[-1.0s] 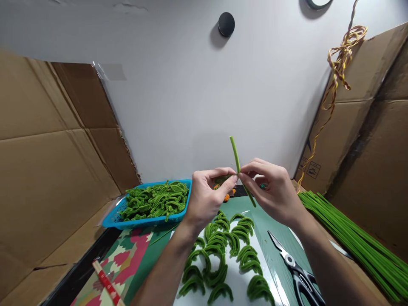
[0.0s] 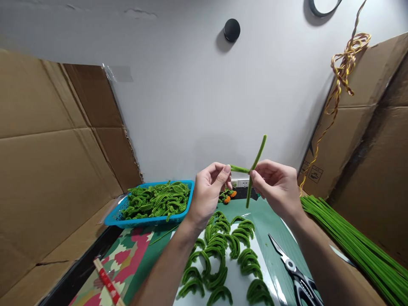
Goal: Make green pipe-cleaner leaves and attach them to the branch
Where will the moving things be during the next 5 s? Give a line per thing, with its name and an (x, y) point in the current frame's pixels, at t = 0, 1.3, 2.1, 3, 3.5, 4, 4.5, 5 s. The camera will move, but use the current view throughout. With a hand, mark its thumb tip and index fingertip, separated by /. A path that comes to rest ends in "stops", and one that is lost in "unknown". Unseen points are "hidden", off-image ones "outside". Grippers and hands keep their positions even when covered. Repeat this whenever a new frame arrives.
green pipe-cleaner leaf: (249, 171) (246, 179) (249, 177) (253, 161) (237, 171) (241, 174) (247, 177) (238, 174)
left hand: (233, 164)/(231, 177) (225, 172)/(228, 180) (233, 173)/(232, 170) (243, 179)/(240, 176) (234, 171)/(231, 174) (243, 177)/(241, 179) (249, 182)/(245, 190) (245, 175)/(241, 179)
right hand: (247, 175)/(250, 179) (244, 176)/(252, 189) (247, 175)/(251, 186) (255, 164)/(253, 166) (237, 179)/(238, 182) (232, 184)/(236, 195) (246, 177)/(250, 184) (248, 169)/(247, 167)

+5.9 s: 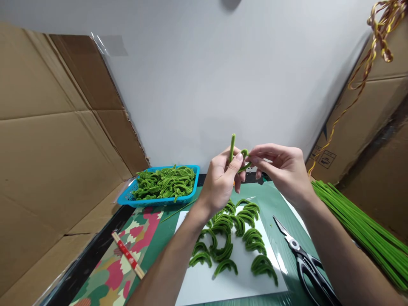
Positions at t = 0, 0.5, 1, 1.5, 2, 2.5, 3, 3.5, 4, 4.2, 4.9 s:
green pipe-cleaner leaf: (240, 157) (241, 156) (239, 153) (237, 160) (239, 160) (245, 164) (240, 159) (233, 158) (235, 158) (239, 161) (236, 159)
left hand: (246, 154)/(245, 166) (247, 155)/(245, 160) (248, 156)/(245, 160) (251, 168)/(243, 171) (257, 168)/(252, 171) (260, 171)/(252, 180) (253, 159)/(246, 167) (249, 156)/(244, 163) (252, 157)/(245, 165) (254, 160)/(246, 170) (250, 158)/(245, 166)
right hand: (250, 158)/(248, 158) (248, 158)/(250, 150) (248, 158)/(249, 153) (247, 161)/(245, 162) (253, 158)/(248, 161) (262, 156)/(247, 155) (253, 159)/(249, 160) (249, 162)/(246, 167) (252, 162)/(255, 173) (254, 161)/(260, 176) (250, 164)/(251, 170)

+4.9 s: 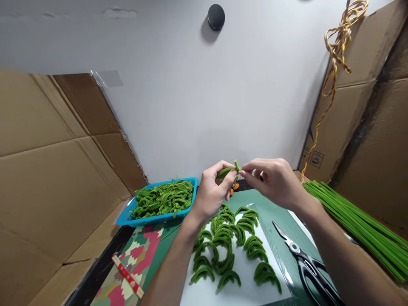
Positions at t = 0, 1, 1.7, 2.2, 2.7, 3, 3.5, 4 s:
green pipe-cleaner leaf: (228, 171) (232, 174) (231, 180) (227, 173) (230, 176) (230, 175) (231, 173) (237, 175)
left hand: (240, 169)/(237, 176) (245, 175)/(242, 182) (246, 185)/(239, 190) (241, 177)/(236, 181) (245, 179)/(242, 183) (243, 177)/(242, 185) (243, 174)/(241, 178) (250, 177)/(248, 181)
right hand: (241, 174)/(243, 179) (243, 175)/(246, 178) (248, 187)/(240, 192) (241, 178)/(240, 181) (239, 174)/(244, 186) (240, 174)/(246, 186) (242, 175)/(248, 186) (244, 165)/(251, 182)

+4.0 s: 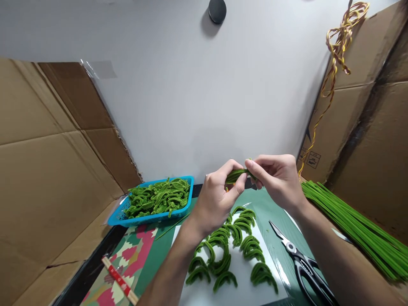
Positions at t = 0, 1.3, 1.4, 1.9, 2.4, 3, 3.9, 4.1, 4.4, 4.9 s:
green pipe-cleaner leaf: (236, 174) (229, 175) (229, 177) (223, 182) (228, 181) (234, 180) (233, 178) (231, 176) (237, 176) hidden
left hand: (249, 176)/(248, 181) (239, 174)/(234, 186) (240, 177)/(233, 188) (244, 182)/(239, 190) (243, 193)/(251, 198) (251, 176)/(248, 187) (250, 170)/(248, 181) (251, 173)/(249, 188) (252, 174)/(253, 185) (249, 184)/(257, 188)
right hand: (243, 164)/(251, 182) (243, 185)/(236, 171) (242, 187)/(236, 173) (245, 182)/(243, 190) (249, 174)/(271, 192) (250, 181)/(255, 190) (257, 171)/(249, 177) (258, 170)/(248, 173) (255, 174)/(254, 173) (251, 169)/(268, 186)

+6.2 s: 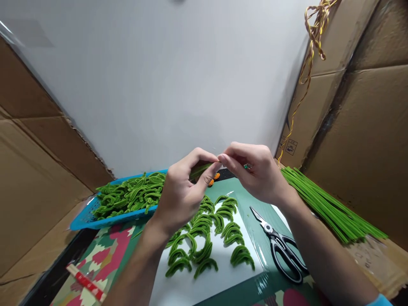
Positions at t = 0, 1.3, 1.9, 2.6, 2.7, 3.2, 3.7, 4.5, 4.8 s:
green pipe-cleaner leaf: (200, 169) (209, 174) (208, 174) (207, 174) (207, 176) (210, 173) (209, 174) (217, 162) (222, 160)
left hand: (219, 166)/(218, 169) (219, 159)/(222, 180) (219, 174)/(222, 183) (218, 163)/(218, 177) (218, 165)/(218, 176) (215, 169)/(219, 175) (215, 170)/(219, 177) (233, 169)/(235, 170) (233, 168)/(240, 172)
right hand: (216, 161)/(225, 172) (222, 160)/(224, 170) (214, 169)/(231, 180) (222, 163)/(222, 170) (221, 163)/(221, 171) (214, 160)/(223, 171) (219, 161)/(221, 170) (218, 159)/(217, 154) (224, 153)/(223, 147)

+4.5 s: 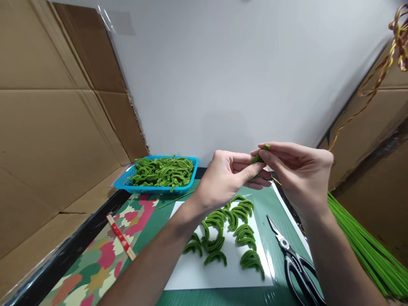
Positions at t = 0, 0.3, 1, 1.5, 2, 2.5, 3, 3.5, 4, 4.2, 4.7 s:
green pipe-cleaner leaf: (259, 156) (265, 156) (264, 151) (263, 152) (259, 156) (260, 155) (264, 154) (265, 151) (277, 162) (276, 160) (264, 157)
left hand: (280, 166)/(276, 169) (278, 166)/(280, 173) (272, 165)/(276, 171) (269, 163)/(270, 178) (267, 164)/(258, 189) (267, 165)/(252, 186) (268, 163)/(253, 185) (268, 161)/(255, 185) (272, 169)/(261, 191) (274, 167)/(261, 185) (263, 165)/(248, 184)
right hand: (261, 154)/(261, 148) (269, 149)/(271, 142) (260, 153)/(256, 140) (265, 153)/(264, 138) (268, 155)/(260, 141) (273, 154)/(259, 139) (275, 154)/(269, 142) (269, 151)/(267, 136) (271, 174)/(268, 162) (266, 171)/(267, 161) (262, 160)/(253, 156)

